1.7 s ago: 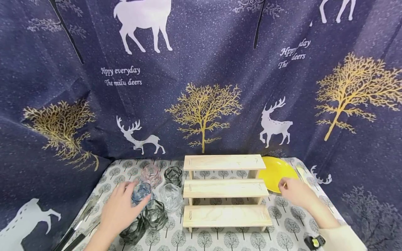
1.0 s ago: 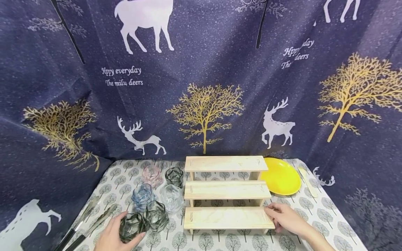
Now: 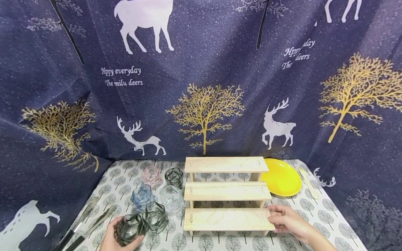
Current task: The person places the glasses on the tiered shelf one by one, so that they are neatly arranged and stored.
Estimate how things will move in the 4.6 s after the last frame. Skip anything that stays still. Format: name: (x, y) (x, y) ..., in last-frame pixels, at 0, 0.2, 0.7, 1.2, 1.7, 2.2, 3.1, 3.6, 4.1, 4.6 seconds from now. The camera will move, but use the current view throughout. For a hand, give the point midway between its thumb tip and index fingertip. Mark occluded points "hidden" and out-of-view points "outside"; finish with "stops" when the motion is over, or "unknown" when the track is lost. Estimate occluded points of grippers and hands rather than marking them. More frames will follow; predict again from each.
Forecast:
smoky gray glass: (130, 229) (130, 229) (130, 230) (128, 228) (139, 207) (173, 183) (233, 158) (243, 154) (247, 155) (248, 156)
left hand: (130, 226) (130, 227) (129, 227) (127, 223) (141, 203) (172, 185) (233, 159) (243, 153) (246, 152) (235, 156)

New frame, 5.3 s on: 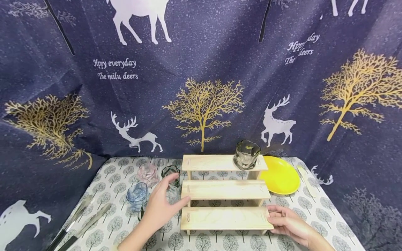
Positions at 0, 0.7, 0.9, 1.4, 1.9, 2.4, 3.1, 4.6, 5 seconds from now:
smoky gray glass: (142, 215) (142, 215) (147, 214) (149, 216) (149, 217) (149, 216) (160, 196) (206, 153) (207, 153)
left hand: (183, 186) (154, 207) (153, 209) (151, 215) (151, 216) (151, 213) (162, 196) (207, 151) (207, 150)

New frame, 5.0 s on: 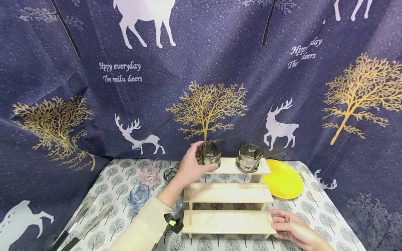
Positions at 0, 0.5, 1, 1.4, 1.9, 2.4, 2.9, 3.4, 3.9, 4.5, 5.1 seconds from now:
blue glass: (139, 197) (139, 197) (139, 197) (139, 197) (137, 196) (138, 197) (139, 198) (136, 200) (137, 199) (164, 192) (206, 189)
left hand: (209, 152) (203, 153) (176, 165) (151, 180) (137, 192) (138, 198) (138, 198) (135, 200) (136, 198) (164, 194) (207, 190)

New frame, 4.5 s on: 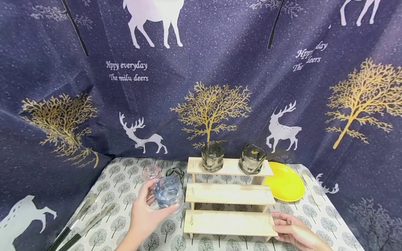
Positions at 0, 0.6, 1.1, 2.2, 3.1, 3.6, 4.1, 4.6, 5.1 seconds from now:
blue glass: (168, 191) (210, 190) (240, 190) (253, 189) stops
left hand: (167, 193) (210, 190) (241, 192) (252, 187) (201, 193) (172, 192) (171, 197) (171, 198) (170, 200)

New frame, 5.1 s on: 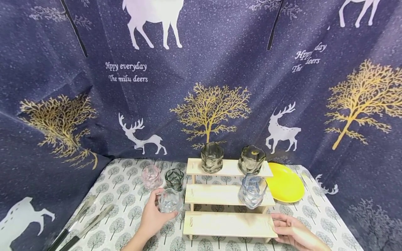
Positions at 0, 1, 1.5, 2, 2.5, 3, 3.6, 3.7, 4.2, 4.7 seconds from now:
clear glass: (170, 202) (186, 190) (205, 189) (211, 188) stops
left hand: (170, 202) (188, 189) (206, 189) (211, 187) (205, 186) (174, 179) (149, 171) (148, 172) (148, 176) (149, 176)

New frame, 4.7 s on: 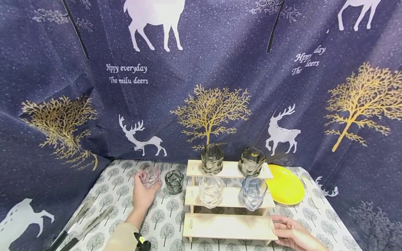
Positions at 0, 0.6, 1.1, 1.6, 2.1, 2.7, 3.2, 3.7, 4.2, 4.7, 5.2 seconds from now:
pink glass: (150, 177) (150, 177) (151, 181) (160, 195) (177, 213) (213, 230) (238, 233) (250, 230) (254, 226) stops
left hand: (149, 178) (151, 178) (153, 182) (161, 196) (180, 217) (216, 232) (239, 232) (251, 232) (254, 229) (255, 226) (249, 226)

